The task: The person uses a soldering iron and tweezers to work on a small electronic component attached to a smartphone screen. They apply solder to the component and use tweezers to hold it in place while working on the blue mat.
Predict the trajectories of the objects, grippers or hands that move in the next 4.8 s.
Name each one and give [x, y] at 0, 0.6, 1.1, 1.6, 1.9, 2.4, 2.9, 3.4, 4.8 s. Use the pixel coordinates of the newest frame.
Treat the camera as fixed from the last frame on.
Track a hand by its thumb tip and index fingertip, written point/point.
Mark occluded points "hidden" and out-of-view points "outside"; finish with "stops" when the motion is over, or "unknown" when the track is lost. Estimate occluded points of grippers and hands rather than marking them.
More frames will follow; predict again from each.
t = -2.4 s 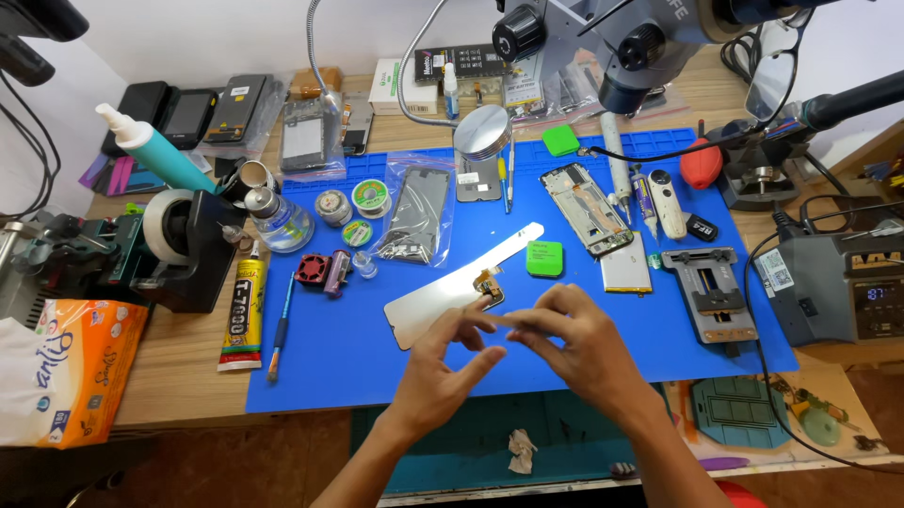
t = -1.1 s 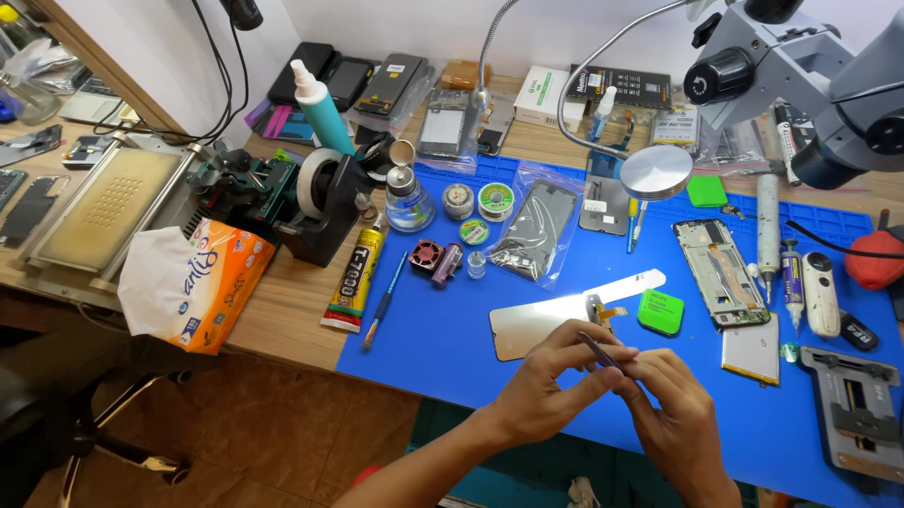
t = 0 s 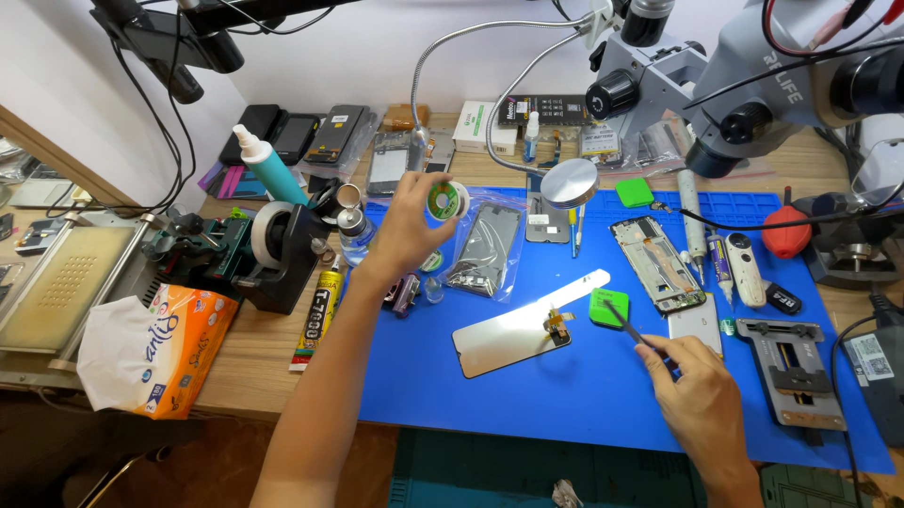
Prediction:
metal tweezers: [638, 334] [657, 321] stops
solder wire spool with green label: [446, 200] [503, 237] [488, 329] [454, 261] [505, 306] [517, 324] [543, 374] [536, 372] [543, 363]
left hand: [456, 221]/[451, 181] [510, 272]/[493, 211] [480, 366]/[489, 280] [462, 294]/[442, 226] [504, 340]/[498, 263] [535, 340]/[547, 293] [566, 378]/[564, 363] [556, 362]/[558, 359] [571, 354]/[570, 347]
right hand: [642, 354]/[643, 339] [510, 297]/[538, 225] [528, 253]/[519, 251] [537, 335]/[512, 335] [523, 329]/[510, 327] [549, 313]/[544, 314] [567, 359]/[568, 367] [587, 345]/[581, 340] [586, 352]/[583, 357]

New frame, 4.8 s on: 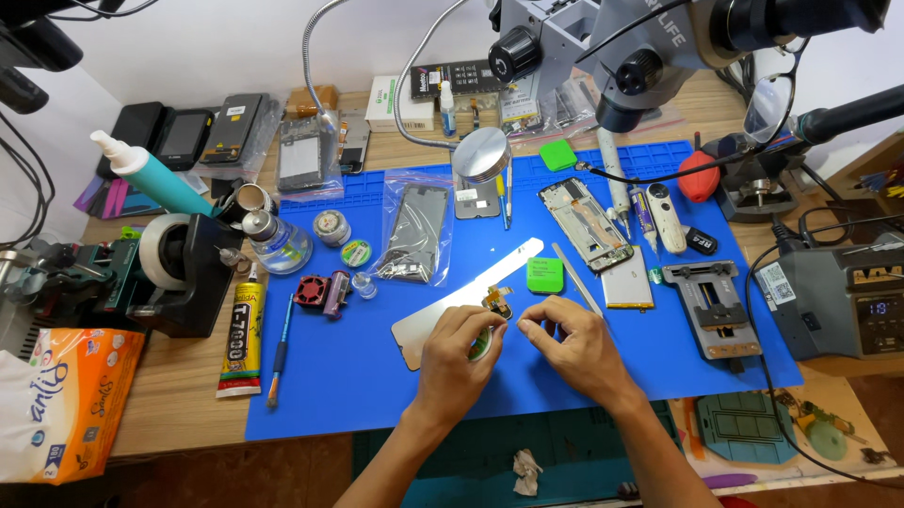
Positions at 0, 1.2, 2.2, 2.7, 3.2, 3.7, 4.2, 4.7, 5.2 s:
solder wire spool with green label: [479, 343] [476, 341] [467, 344] [462, 346] [462, 342] [454, 341] [410, 368] [440, 368] hidden
black RF4 tool with metal blade: [701, 241] [701, 241] [701, 241] [701, 241] [698, 237] [697, 236] [508, 352] [499, 322] [513, 330]
left hand: [506, 329]/[505, 322] [487, 315]/[486, 312] [484, 320]/[483, 315] [484, 322]/[479, 313] [483, 319]/[477, 312] [469, 316]/[468, 317] [424, 342]/[422, 344] [458, 343]/[456, 343] [495, 329]/[489, 330]
right hand: [522, 324]/[520, 329] [576, 253]/[565, 242] [517, 294]/[512, 292] [720, 227]/[711, 215] [703, 248]/[699, 221] [691, 246]/[707, 235] [507, 362]/[509, 348] [502, 341]/[509, 335] [504, 342]/[512, 327]

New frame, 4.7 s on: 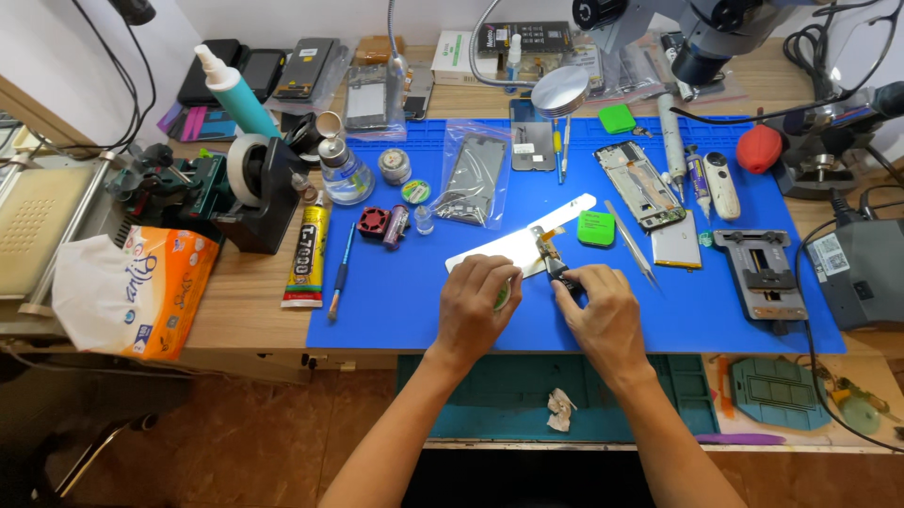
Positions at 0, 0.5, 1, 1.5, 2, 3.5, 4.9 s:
solder wire spool with green label: [501, 294] hidden hidden hidden hidden [529, 273] [535, 276]
black RF4 tool with metal blade: [555, 265] [568, 273] [563, 272] [567, 277] stops
green-handled soldering iron: hidden hidden hidden hidden hidden outside [709, 262]
left hand: [520, 273]/[520, 272] [554, 267]/[547, 268] [539, 265]/[536, 267] [544, 255]/[544, 254] [550, 254]/[549, 254] [545, 260]/[541, 252] [545, 263]/[543, 261]
right hand: [557, 282]/[564, 277] [559, 283]/[569, 268] [556, 280]/[560, 259] [559, 280]/[561, 263] [588, 269]/[585, 253] outside [688, 272]/[704, 254]

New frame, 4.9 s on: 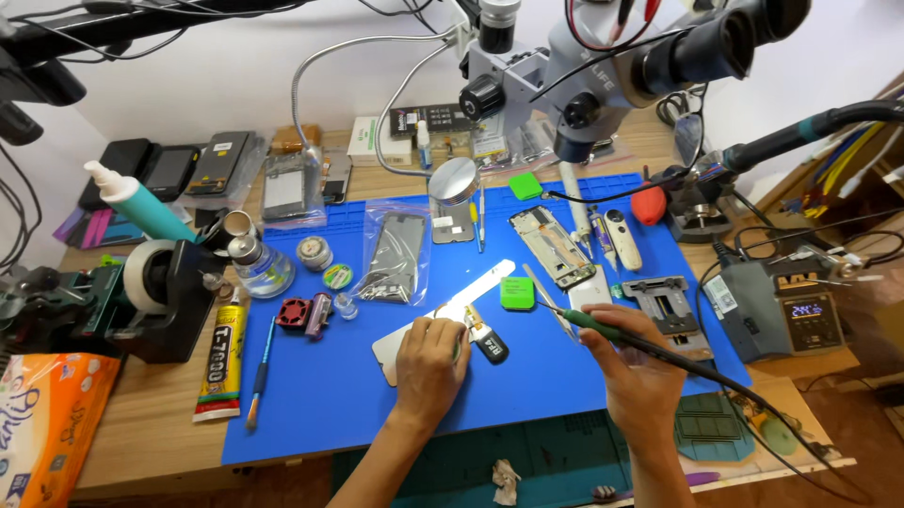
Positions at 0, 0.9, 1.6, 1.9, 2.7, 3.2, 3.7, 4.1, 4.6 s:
green-handled soldering iron: [599, 326] [541, 347] [539, 342] stops
right hand: [584, 336]/[594, 318] [517, 347]/[513, 334] [513, 341]/[511, 332] [512, 341]/[510, 331] [509, 342]/[506, 330] [509, 342]/[506, 331] [513, 337]/[510, 327] stops

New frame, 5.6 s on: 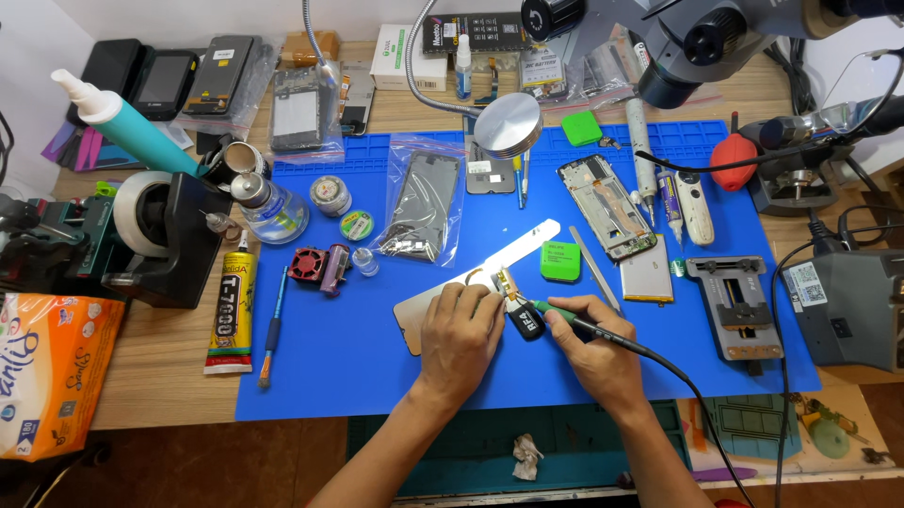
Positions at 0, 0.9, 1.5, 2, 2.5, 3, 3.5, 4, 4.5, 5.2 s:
green-handled soldering iron: [582, 325] [578, 324] [581, 329] [579, 331] [580, 332] [580, 332] [580, 329] [578, 331] [578, 331] [622, 321]
left hand: [500, 301]/[498, 300] [500, 302]/[500, 300] [498, 301]/[496, 299] [496, 302]/[493, 302] [496, 302]/[493, 302] [495, 302]/[494, 302] [496, 302]/[494, 302] [496, 301]/[493, 302] [495, 302]/[493, 303] [459, 300]/[459, 298]
right hand: [551, 311]/[553, 304] [547, 313]/[548, 304] [551, 316]/[554, 302] [549, 320]/[551, 308] [546, 320]/[549, 310] [547, 319]/[549, 308] [550, 316]/[552, 306] [545, 319]/[548, 308] [547, 318]/[550, 308] [607, 309]/[604, 304]

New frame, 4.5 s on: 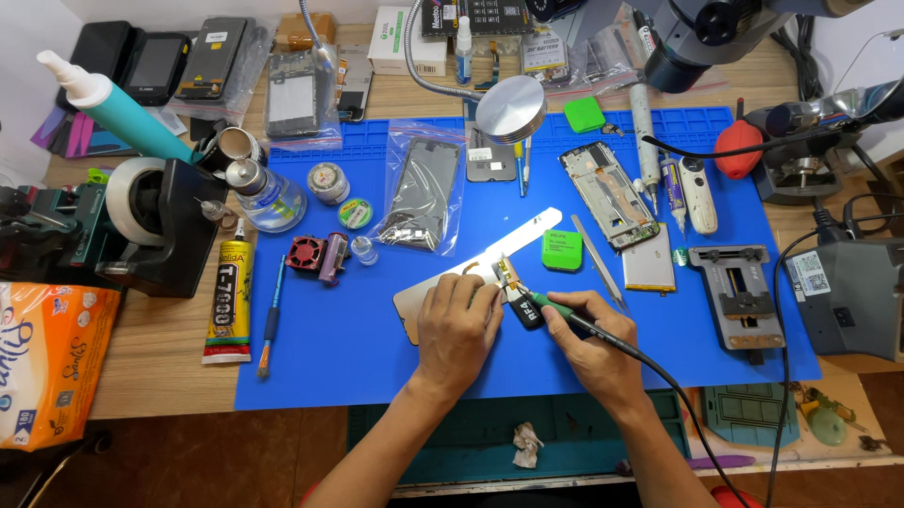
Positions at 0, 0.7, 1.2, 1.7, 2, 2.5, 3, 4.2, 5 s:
metal tweezers: [597, 258] [597, 258] [599, 257] [623, 268] [505, 300] [494, 217] [484, 219] [411, 282] [469, 200]
solder wire spool with green label: hidden [433, 310] [445, 264] [455, 227] [455, 227] [455, 227] [455, 227] [455, 227] hidden
black RF4 tool with metal blade: [527, 310] [527, 310] [527, 310] [527, 310] [527, 310] [527, 310] [528, 306] [540, 306] [547, 301]
green-handled soldering iron: [579, 320] [623, 310] [645, 307] [679, 336] [608, 347] [587, 309] [571, 311] [560, 305] [577, 299]
smartphone screen with flex cable: [420, 305] [420, 305] [420, 305] [420, 305] [420, 305] [420, 305] [420, 305] [469, 320] [492, 336]
left hand: [495, 291]/[494, 292] [459, 289]/[459, 287] [487, 220]/[481, 209] [501, 282]/[505, 283] [536, 320]/[546, 312] [505, 236]/[518, 210] [494, 238]/[504, 227] [414, 316]/[423, 296] [486, 209]/[486, 193]
right hand: [548, 307]/[551, 297] [609, 298]/[605, 293] [617, 292]/[621, 276] [647, 320]/[653, 316] [566, 357]/[578, 352] [556, 313]/[556, 291] [522, 324]/[546, 292] [523, 313]/[541, 292] [546, 308]/[549, 294]

